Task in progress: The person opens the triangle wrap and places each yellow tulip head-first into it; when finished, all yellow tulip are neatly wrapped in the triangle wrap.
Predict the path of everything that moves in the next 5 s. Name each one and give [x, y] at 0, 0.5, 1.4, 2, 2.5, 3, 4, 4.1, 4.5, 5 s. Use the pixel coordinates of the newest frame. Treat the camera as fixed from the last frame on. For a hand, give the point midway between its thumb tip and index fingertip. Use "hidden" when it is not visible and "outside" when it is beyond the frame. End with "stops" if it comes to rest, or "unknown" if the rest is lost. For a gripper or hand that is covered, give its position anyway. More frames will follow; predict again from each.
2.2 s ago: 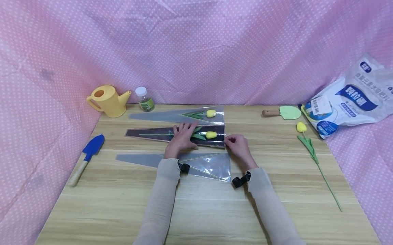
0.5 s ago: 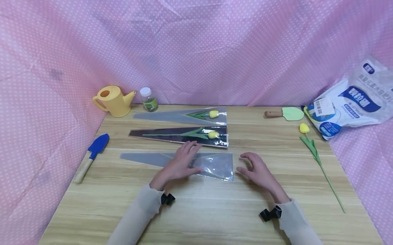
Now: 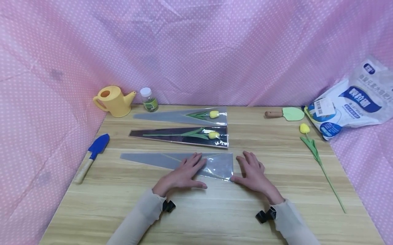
right hand: [233, 169] [232, 166] [227, 155] [229, 148] [224, 146] [221, 147] [218, 149] [218, 149] [219, 152] [221, 152]

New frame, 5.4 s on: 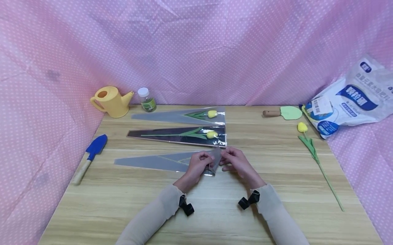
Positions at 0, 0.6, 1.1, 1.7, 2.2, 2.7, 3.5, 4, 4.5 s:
right hand: [220, 155] [224, 158] [226, 158] [249, 145] [282, 141] [315, 149] [326, 172] [325, 173] [322, 171]

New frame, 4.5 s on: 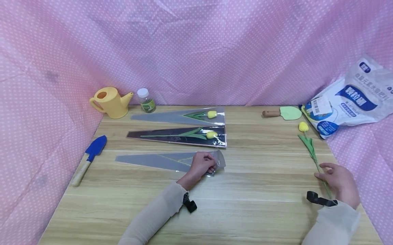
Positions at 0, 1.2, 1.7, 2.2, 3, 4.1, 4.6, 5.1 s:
yellow tulip with green stem: [317, 164] hidden [312, 166] [303, 164] [290, 155] [290, 152] [280, 152] [269, 154]

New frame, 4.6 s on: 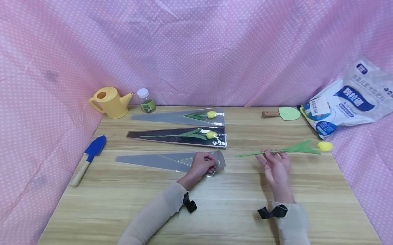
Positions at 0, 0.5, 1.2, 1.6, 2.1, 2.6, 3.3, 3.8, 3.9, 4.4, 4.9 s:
yellow tulip with green stem: [281, 151] [270, 153] [265, 155] [257, 157] [253, 157] [245, 159] [239, 158] [236, 158] [234, 159] [226, 159] [222, 159]
right hand: [271, 152] [258, 155] [251, 155] [243, 157] [246, 155] [238, 158] [246, 156] [244, 156] [242, 156] [234, 157] [232, 158]

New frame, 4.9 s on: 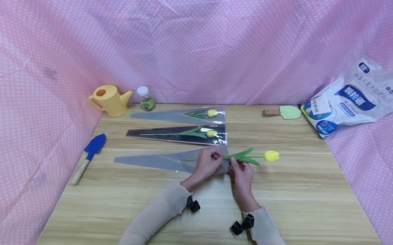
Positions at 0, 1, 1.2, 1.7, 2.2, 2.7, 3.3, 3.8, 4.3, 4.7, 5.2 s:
yellow tulip with green stem: [223, 158] [217, 158] [215, 158] [211, 158] [209, 158] [203, 158] [200, 158] [198, 159] [199, 159] stops
left hand: [222, 160] [222, 160] [223, 160] [222, 160] [222, 159] [223, 160] [222, 159] [224, 160] [225, 159] [216, 152] [208, 161]

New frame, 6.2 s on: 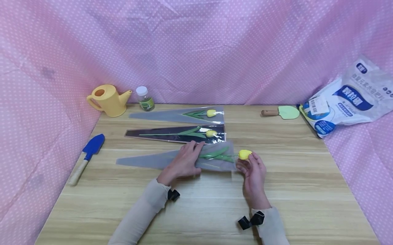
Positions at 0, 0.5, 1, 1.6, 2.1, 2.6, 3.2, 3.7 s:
yellow tulip with green stem: [199, 157] [197, 158] [194, 158] [190, 158] [182, 158] [179, 159] stops
right hand: [249, 154] [246, 153] [242, 155] [238, 159] [234, 158] [230, 160] stops

